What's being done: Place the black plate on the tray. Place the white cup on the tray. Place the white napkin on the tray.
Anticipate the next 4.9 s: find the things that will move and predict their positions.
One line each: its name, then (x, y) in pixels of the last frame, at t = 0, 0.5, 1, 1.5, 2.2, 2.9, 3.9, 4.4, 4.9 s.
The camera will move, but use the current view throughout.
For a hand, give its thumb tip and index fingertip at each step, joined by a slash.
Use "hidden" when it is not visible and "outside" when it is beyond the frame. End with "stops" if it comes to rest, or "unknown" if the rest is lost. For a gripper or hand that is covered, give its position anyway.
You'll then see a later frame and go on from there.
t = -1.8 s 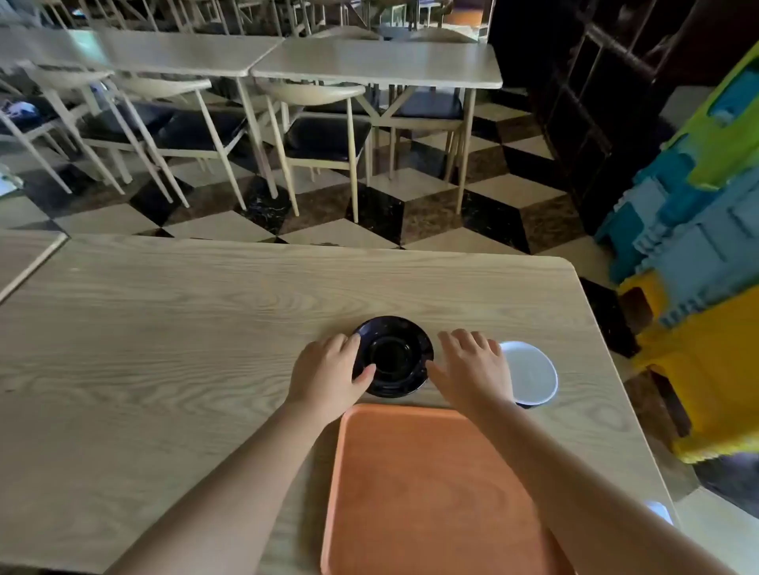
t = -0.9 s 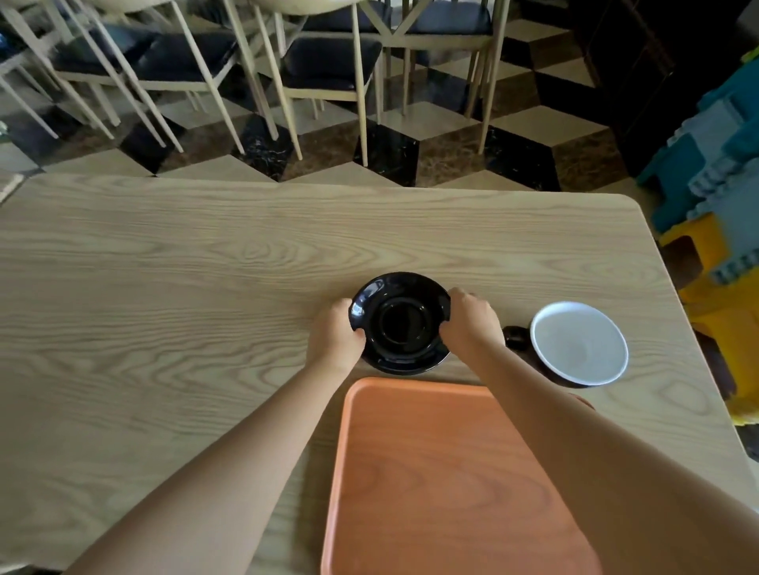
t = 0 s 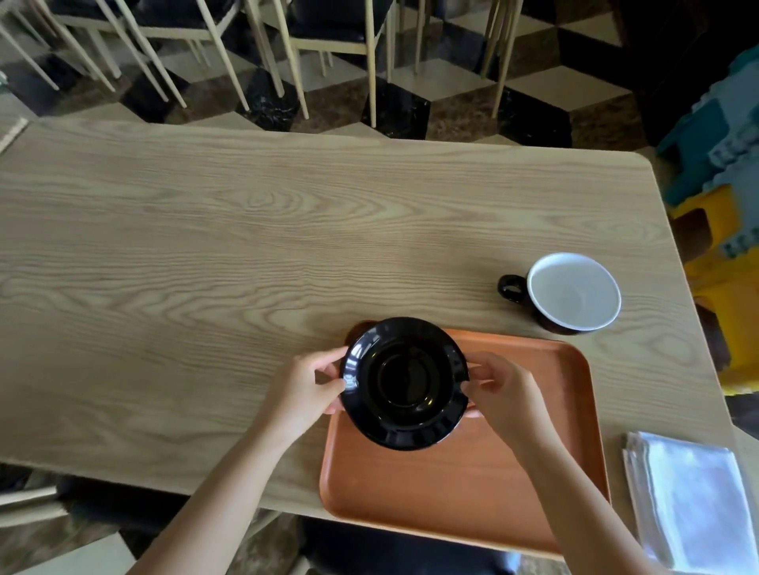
white cup with black handle: (573, 293) (573, 293) (573, 293) (573, 293) (576, 336) (560, 364) stops
folded white napkin: (693, 502) (693, 502) (693, 502) (693, 502) (693, 502) (693, 502) (693, 502) (725, 520) (742, 519)
left hand: (340, 380)/(348, 341) (341, 377)/(345, 340) (425, 337)/(420, 313) (536, 329)/(530, 282) (537, 386)/(523, 336) (529, 412)/(513, 365) (662, 543)/(670, 489) (662, 549)/(675, 500) (660, 523)/(633, 458)
right hand: (472, 391)/(450, 359) (469, 386)/(452, 361) (531, 357)/(540, 326) (565, 339)/(589, 283) (571, 388)/(615, 309) (563, 410)/(598, 332) (692, 523)/(707, 482) (741, 512)/(741, 468) outside

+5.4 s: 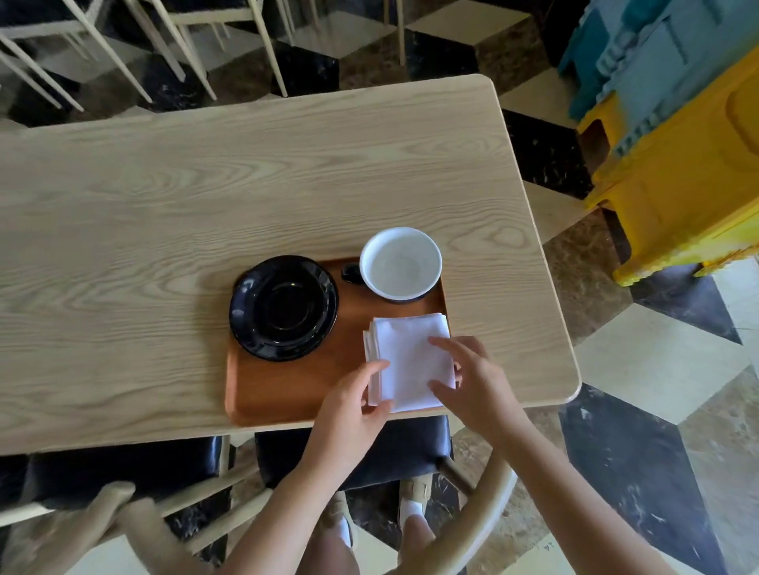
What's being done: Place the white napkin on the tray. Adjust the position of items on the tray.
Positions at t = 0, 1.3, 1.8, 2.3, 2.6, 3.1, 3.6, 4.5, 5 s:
black plate: (283, 307) (283, 307) (289, 313) (289, 337) (290, 337) (279, 340) stops
white cup with black handle: (401, 264) (401, 264) (401, 264) (401, 264) (401, 264) (401, 264) (400, 265) (382, 272) (382, 272)
left hand: (392, 400)/(391, 361) (300, 375)/(300, 338) (262, 394)/(261, 357) (258, 423)/(257, 380) (257, 423)/(257, 382) (333, 280)/(322, 256) (369, 269)/(360, 257) (341, 308)/(337, 279) (391, 391)/(398, 352)
right hand: (433, 384)/(426, 341) (361, 373)/(361, 338) (329, 366)/(322, 344) (325, 399)/(317, 370) (319, 400)/(317, 370) (419, 268)/(428, 242) (434, 263)/(432, 244) (436, 326)/(438, 297) (423, 384)/(415, 348)

